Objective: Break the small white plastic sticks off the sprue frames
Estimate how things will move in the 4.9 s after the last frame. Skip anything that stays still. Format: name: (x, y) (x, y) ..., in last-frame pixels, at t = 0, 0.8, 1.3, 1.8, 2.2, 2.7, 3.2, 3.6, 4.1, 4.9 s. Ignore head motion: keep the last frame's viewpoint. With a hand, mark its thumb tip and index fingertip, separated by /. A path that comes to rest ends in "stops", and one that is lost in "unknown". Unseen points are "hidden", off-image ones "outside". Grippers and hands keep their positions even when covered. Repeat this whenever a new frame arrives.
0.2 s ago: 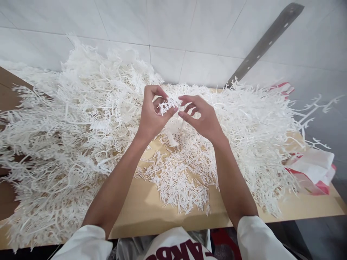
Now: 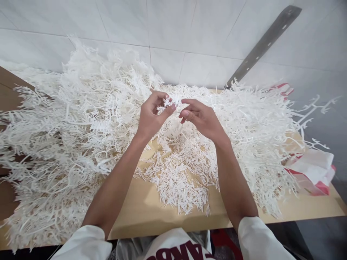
white branched plastic sprue frame: (173, 117) (175, 121) (174, 122) (164, 137) (174, 126) (172, 129) (173, 128) (173, 130) (173, 131) (176, 133)
left hand: (179, 106)/(171, 102) (177, 108)/(169, 111) (176, 106)/(172, 115) (164, 107)/(161, 116) (170, 109)/(168, 119) (171, 109)/(163, 120) (172, 111)/(166, 119) (174, 112)/(167, 121) (178, 115)/(167, 123) (178, 117)/(170, 124)
right hand: (182, 113)/(178, 104) (180, 113)/(183, 108) (178, 112)/(179, 105) (159, 132)/(154, 132) (179, 115)/(178, 112) (172, 118)/(178, 125) (180, 112)/(179, 110) (175, 117)/(177, 120) (176, 119)/(179, 117) (177, 122)/(178, 119)

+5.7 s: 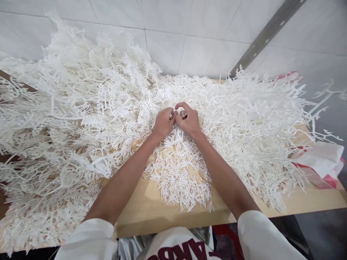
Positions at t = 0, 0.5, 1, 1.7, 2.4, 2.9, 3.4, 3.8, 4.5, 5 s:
left hand: (179, 111)/(171, 119) (178, 106)/(170, 117) (175, 108)/(169, 117) (174, 103)/(166, 113) (177, 107)/(170, 114) (177, 111)/(176, 108) (177, 112)/(176, 115) (178, 113)/(176, 116) (174, 107)/(168, 115) (177, 110)/(177, 111)
right hand: (178, 115)/(175, 112) (177, 109)/(178, 105) (179, 122)/(176, 113) (176, 108)/(179, 116) (176, 106)/(174, 102) (178, 108)/(179, 104) (180, 108)/(180, 110) (179, 111)/(185, 117) (177, 114)/(183, 122) (178, 107)/(175, 106)

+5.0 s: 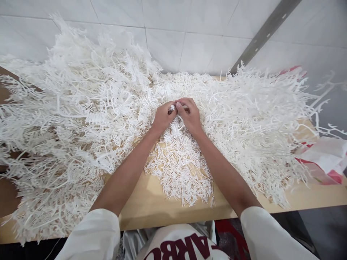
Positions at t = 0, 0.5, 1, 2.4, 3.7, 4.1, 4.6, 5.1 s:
white branched plastic sprue frame: (176, 124) (175, 126) (174, 124) (173, 125) (175, 115) stops
left hand: (178, 107)/(178, 108) (176, 108)/(173, 110) (175, 105)/(174, 107) (173, 104)/(171, 109) (182, 103)/(178, 90) (179, 97)/(177, 94) (184, 98)/(181, 96) (181, 97)/(181, 96)
right hand: (178, 103)/(176, 103) (179, 104)/(181, 112) (183, 102)/(182, 101) (180, 105)/(180, 111) (181, 97)/(180, 93) (187, 90)/(190, 93) (183, 97)/(185, 92) (182, 98)/(184, 91)

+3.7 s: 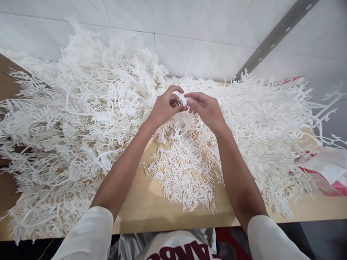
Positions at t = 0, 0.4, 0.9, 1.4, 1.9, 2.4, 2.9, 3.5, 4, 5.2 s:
left hand: (188, 106)/(184, 94) (185, 100)/(184, 97) (190, 101)/(187, 100) (187, 100)/(187, 99) (178, 92)/(175, 92) (188, 100)/(180, 93) (186, 99)/(178, 94) (181, 100)/(174, 97) (174, 92)/(166, 90) (191, 107)/(182, 95)
right hand: (188, 100)/(187, 96) (195, 94)/(196, 97) (190, 100)/(192, 96) (189, 101)/(191, 94) (190, 102)/(185, 98) (188, 101)/(187, 102) (185, 101)/(187, 102) (189, 109)/(182, 107) (198, 95)/(195, 86) (185, 101)/(184, 107)

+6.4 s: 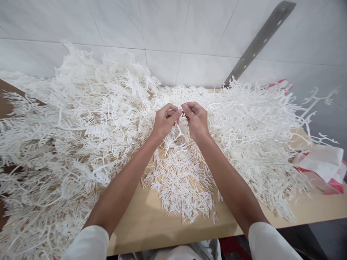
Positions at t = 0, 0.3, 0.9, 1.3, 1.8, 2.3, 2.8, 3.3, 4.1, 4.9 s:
white branched plastic sprue frame: (177, 132) (174, 137) (170, 136) (168, 139) (166, 140) (168, 140) (167, 140) (165, 140) (163, 138) (164, 137)
left hand: (182, 111)/(178, 115) (183, 113)/(179, 115) (184, 114)/(182, 122) (181, 121)/(175, 127) (181, 121)/(181, 126) (185, 121)/(184, 126) (182, 117)/(178, 125) (181, 117)/(179, 124) (178, 115)/(174, 121) (176, 114)/(173, 120)
right hand: (183, 104)/(184, 107) (196, 101)/(195, 105) (184, 108)/(182, 114) (180, 106)/(182, 114) (189, 102)/(182, 111) (183, 107)/(183, 116) (179, 116)/(177, 118) (178, 112)/(179, 117) (180, 108)/(182, 119) (176, 113)/(179, 125)

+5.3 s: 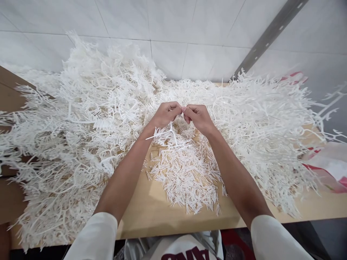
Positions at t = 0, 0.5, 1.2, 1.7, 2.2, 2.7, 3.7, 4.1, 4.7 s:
white branched plastic sprue frame: (170, 132) (171, 133) (177, 125) (174, 119) (177, 116) (177, 118) (180, 121) (175, 119) (178, 121)
left hand: (183, 109)/(179, 115) (182, 111)/(179, 117) (181, 101)/(181, 96) (178, 96)/(170, 90) (174, 89)/(174, 101) (183, 99)/(176, 103) (180, 109)/(178, 112) (185, 98)/(175, 106) (184, 107)/(176, 112)
right hand: (181, 107)/(188, 121) (182, 106)/(186, 120) (187, 103)/(194, 106) (181, 108)/(182, 108) (187, 102)/(182, 99) (185, 103)/(184, 97) (184, 109)/(189, 114) (188, 98)/(183, 100) (185, 104)/(188, 111)

